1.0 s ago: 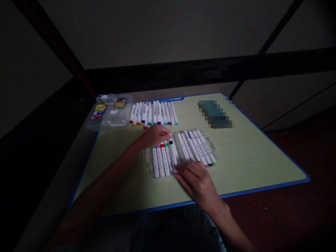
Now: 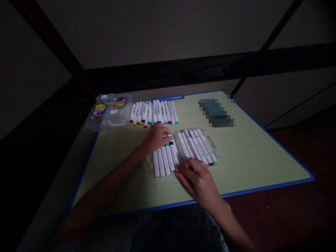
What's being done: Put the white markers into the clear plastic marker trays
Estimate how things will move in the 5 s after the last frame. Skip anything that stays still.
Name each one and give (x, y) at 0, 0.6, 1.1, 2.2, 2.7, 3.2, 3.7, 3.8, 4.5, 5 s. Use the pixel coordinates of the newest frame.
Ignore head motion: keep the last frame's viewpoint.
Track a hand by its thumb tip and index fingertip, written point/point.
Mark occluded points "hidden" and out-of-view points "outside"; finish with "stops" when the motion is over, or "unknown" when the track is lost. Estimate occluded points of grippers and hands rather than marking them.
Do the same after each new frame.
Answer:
white marker with brown end: (194, 147) (194, 147) (194, 147) (193, 147) (212, 142) stops
left hand: (171, 138)/(170, 137) (171, 139)/(169, 137) (170, 139)/(169, 138) (169, 137)/(170, 137) (169, 137)/(170, 137) (169, 137)/(169, 137) (172, 130)/(173, 131) (177, 128)/(179, 130) (184, 125)/(186, 134) (184, 124)/(186, 133)
right hand: (178, 173)/(176, 169) (181, 180)/(177, 166) (181, 181)/(177, 167) (196, 160)/(202, 163) (215, 153)/(220, 157) (216, 152)/(221, 157) (215, 154)/(219, 153) (212, 158)/(214, 159) (200, 169)/(207, 169) (200, 168)/(207, 169)

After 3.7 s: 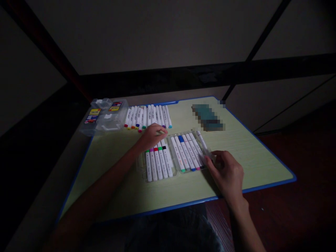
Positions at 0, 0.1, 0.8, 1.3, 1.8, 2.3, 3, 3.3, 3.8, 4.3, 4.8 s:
white marker with blue cap: (186, 153) (186, 153) (186, 153) (186, 153) (188, 151) (189, 151) (184, 149) (180, 151) (172, 151) (171, 154) (171, 155)
left hand: (166, 134)/(167, 135) (171, 132)/(173, 134) (178, 129)/(180, 138) (178, 128)/(180, 137) (177, 127)/(181, 134) (181, 133)/(180, 132) (176, 129)/(177, 127) (174, 130)/(175, 128) (168, 132)/(170, 131) (166, 137)/(167, 137) (167, 139)/(168, 139)
right hand: (207, 158)/(211, 156) (203, 162)/(206, 162) (192, 172)/(200, 172) (192, 172)/(200, 172) (192, 172)/(200, 172) (192, 172)/(200, 172) (193, 171)/(198, 171) (186, 173)/(190, 172) (177, 173)/(177, 171) (175, 173)/(173, 167) (176, 174)/(173, 169)

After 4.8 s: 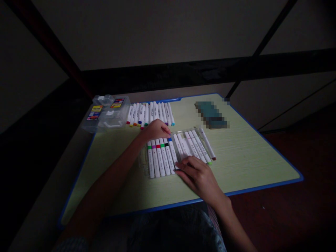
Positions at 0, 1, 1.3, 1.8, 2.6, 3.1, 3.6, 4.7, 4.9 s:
left hand: (169, 137)/(171, 137) (169, 140)/(168, 137) (169, 140)/(169, 138) (170, 141)/(168, 138) (170, 141)/(167, 139) (170, 141)/(167, 139) (168, 138)/(168, 136) (192, 128)/(201, 126) (192, 127)/(199, 124)
right hand: (178, 172)/(175, 167) (177, 173)/(175, 166) (176, 173)/(176, 168) (175, 175)/(177, 169) (174, 175)/(176, 169) (175, 175)/(176, 168) (186, 172)/(182, 170) (209, 156)/(211, 153) (210, 156)/(210, 152)

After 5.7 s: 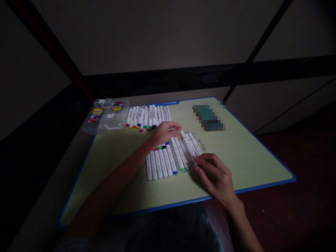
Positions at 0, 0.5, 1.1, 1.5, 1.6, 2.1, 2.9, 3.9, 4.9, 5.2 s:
white marker with brown end: (190, 148) (184, 150) (183, 152) (182, 152) (182, 152) (183, 152) (182, 152) (183, 157) stops
left hand: (178, 133)/(182, 130) (175, 134)/(180, 133) (174, 136)/(180, 137) (176, 135)/(183, 135) (175, 136)/(182, 137) (175, 139)/(182, 141) (175, 139)/(182, 142) (185, 158)/(195, 148) (190, 158)/(198, 150) (191, 160)/(200, 150)
right hand: (198, 168)/(193, 160) (194, 169)/(189, 163) (192, 169)/(187, 164) (192, 170)/(189, 162) (193, 169)/(189, 162) (192, 169)/(189, 164) (191, 168)/(190, 167) (213, 156)/(211, 152) (215, 161)/(211, 153) (214, 160)/(211, 153)

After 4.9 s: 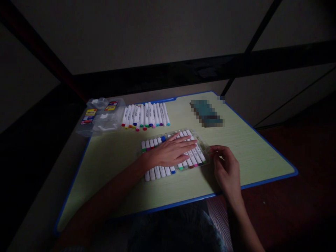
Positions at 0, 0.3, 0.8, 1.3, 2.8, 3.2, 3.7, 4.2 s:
left hand: (189, 156)/(197, 147) (189, 158)/(198, 148) (182, 143)/(188, 127) (185, 146)/(190, 126) (183, 147)/(189, 132) (183, 148)/(189, 133) (184, 150)/(191, 132) (171, 136)/(178, 123)
right hand: (214, 158)/(210, 150) (214, 157)/(210, 149) (207, 164)/(206, 152) (205, 165)/(200, 153) (206, 165)/(201, 156) (206, 167)/(197, 157) stops

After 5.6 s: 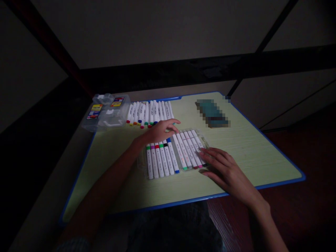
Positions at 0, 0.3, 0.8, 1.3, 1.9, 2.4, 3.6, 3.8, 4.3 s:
clear plastic hinged marker case: (176, 153) (175, 152) (176, 152) (171, 151) stops
left hand: (173, 132)/(180, 124) (161, 126)/(166, 120) (139, 151)/(140, 145) (135, 148)/(132, 134) (140, 152)/(134, 138) (169, 172)/(172, 152) (148, 153)/(148, 141) (138, 149)/(136, 141) (134, 146)/(129, 140)
right hand: (205, 172)/(199, 154) (206, 168)/(203, 150) (208, 162)/(208, 147) (207, 167)/(205, 151) (207, 167)/(204, 152) stops

